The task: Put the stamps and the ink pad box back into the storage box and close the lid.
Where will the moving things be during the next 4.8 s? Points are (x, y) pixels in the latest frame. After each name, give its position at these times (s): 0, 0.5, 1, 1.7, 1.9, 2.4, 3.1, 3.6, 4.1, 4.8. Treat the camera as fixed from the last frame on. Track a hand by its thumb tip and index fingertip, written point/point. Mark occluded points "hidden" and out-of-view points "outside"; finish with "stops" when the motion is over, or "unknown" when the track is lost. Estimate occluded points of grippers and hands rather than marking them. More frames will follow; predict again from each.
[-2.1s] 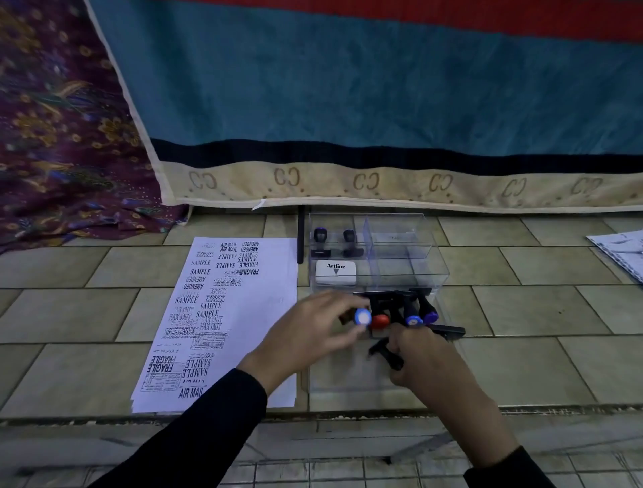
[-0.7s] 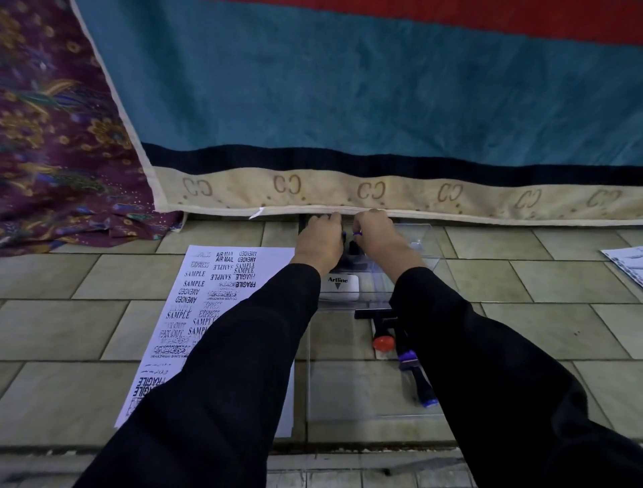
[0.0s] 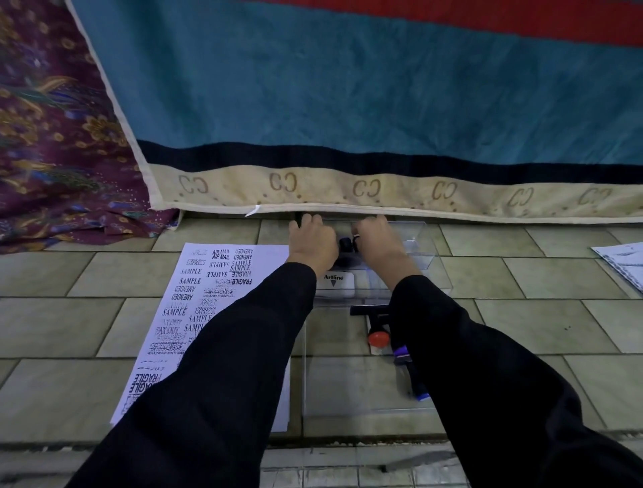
black stamp with orange-red cap: (378, 330) (378, 330) (380, 336) (372, 222) (379, 206) (391, 226) (387, 237) (383, 241) stops
black stamp with blue and white cap: (413, 333) (413, 333) (414, 336) (440, 249) (421, 230) (411, 237) (404, 236) (399, 243) (405, 247) (405, 247)
left hand: (328, 240)/(323, 242) (369, 319)/(375, 297) (374, 346)/(387, 323) (372, 228)/(379, 212) (380, 206)/(386, 198) (397, 224)/(390, 215) (379, 225)/(378, 224) (379, 233)/(377, 228) (403, 271)/(408, 256) (403, 346)/(398, 319)
right hand: (366, 238)/(360, 234) (402, 300)/(402, 293) (399, 345)/(415, 326) (445, 244)/(452, 240) (425, 222)/(428, 217) (410, 227)/(409, 228) (411, 234)/(407, 231) (401, 240)/(403, 237) (417, 269)/(412, 264) (407, 330)/(422, 334)

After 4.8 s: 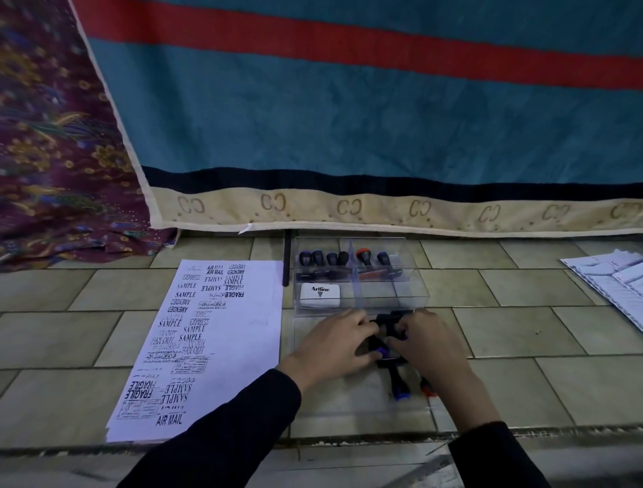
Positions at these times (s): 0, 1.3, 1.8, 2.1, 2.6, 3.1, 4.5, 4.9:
black stamp with purple cap: (380, 347) (368, 230) (372, 244) (367, 254) (363, 256) stops
black stamp with light blue cap: (394, 327) (401, 245) (392, 244) (389, 245) (394, 249) (398, 253) stops
black stamp with blue cap: (397, 381) (397, 381) (397, 381) (397, 381) (397, 381) (397, 381) (403, 368) (372, 251)
wide black stamp with red cap: (427, 386) (427, 386) (427, 386) (427, 386) (427, 386) (427, 386) (434, 366) (420, 269)
left hand: (384, 350)/(380, 325) (372, 225)/(368, 222) (364, 239)/(369, 234) (358, 245)/(360, 235) (361, 250)/(359, 246) (382, 299)/(388, 287) (409, 378)/(399, 352) (376, 251)/(376, 248)
right hand: (388, 335)/(401, 338) (408, 240)/(406, 236) (394, 249)/(393, 245) (394, 251)/(391, 249) (397, 250)/(398, 242) (415, 304)/(419, 296) (425, 376)/(434, 362) (418, 263)/(425, 256)

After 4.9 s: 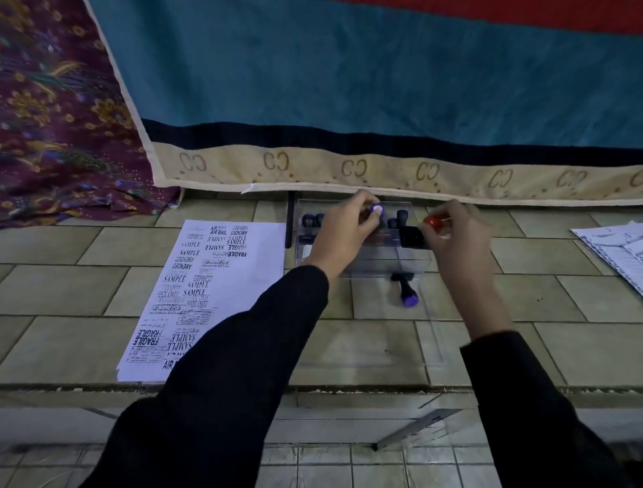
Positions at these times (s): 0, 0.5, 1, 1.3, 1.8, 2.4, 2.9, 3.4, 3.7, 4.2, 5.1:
black stamp with blue cap: (375, 211) (379, 233) (376, 240) (375, 245) (372, 252) stops
wide black stamp with red cap: (423, 230) (404, 245) (403, 252) stops
black stamp with violet cap: (407, 291) (407, 291) (407, 291) (407, 291) (407, 291) (407, 289) (395, 227) (384, 240) (383, 242) (383, 248) (383, 248)
left hand: (379, 211)/(379, 208) (379, 215)/(376, 220) (382, 236)/(374, 217) (368, 242)/(369, 227) (371, 221)/(369, 213) (283, 246)/(286, 240) (274, 270)/(279, 263) (276, 270)/(279, 262) (277, 270)/(279, 261) (276, 265)/(279, 258) (287, 319)/(285, 318)
right hand: (421, 224)/(429, 216) (397, 233)/(402, 232) (396, 240)/(402, 237) (400, 247)/(397, 241) (406, 240)/(410, 238) (404, 299)/(413, 282) (392, 225)/(399, 219) (379, 233)/(386, 232) (385, 235)/(392, 233) (401, 223)/(403, 226) (436, 315)/(441, 327)

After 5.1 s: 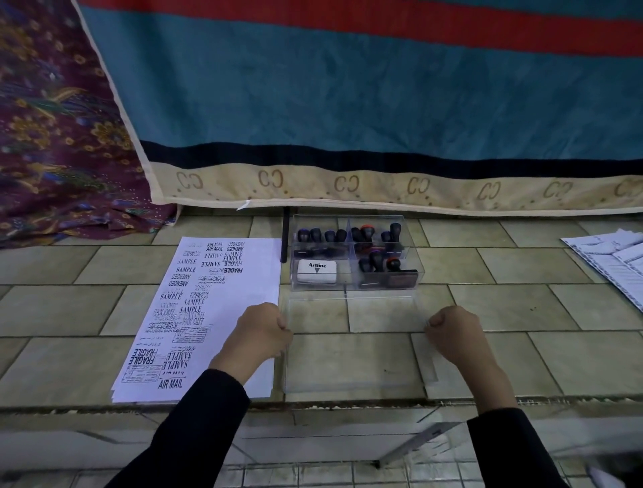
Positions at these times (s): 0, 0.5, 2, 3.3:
clear plastic lid: (359, 339) (358, 256) (353, 241) (359, 287)
clear plastic storage box: (354, 255) (354, 255) (354, 255) (358, 299)
left hand: (283, 334)/(281, 334) (287, 273)/(287, 251) (294, 246)/(293, 247) (290, 289)/(286, 282)
right hand: (431, 327)/(436, 339) (436, 267)/(432, 276) (417, 246)/(413, 245) (425, 292)/(425, 294)

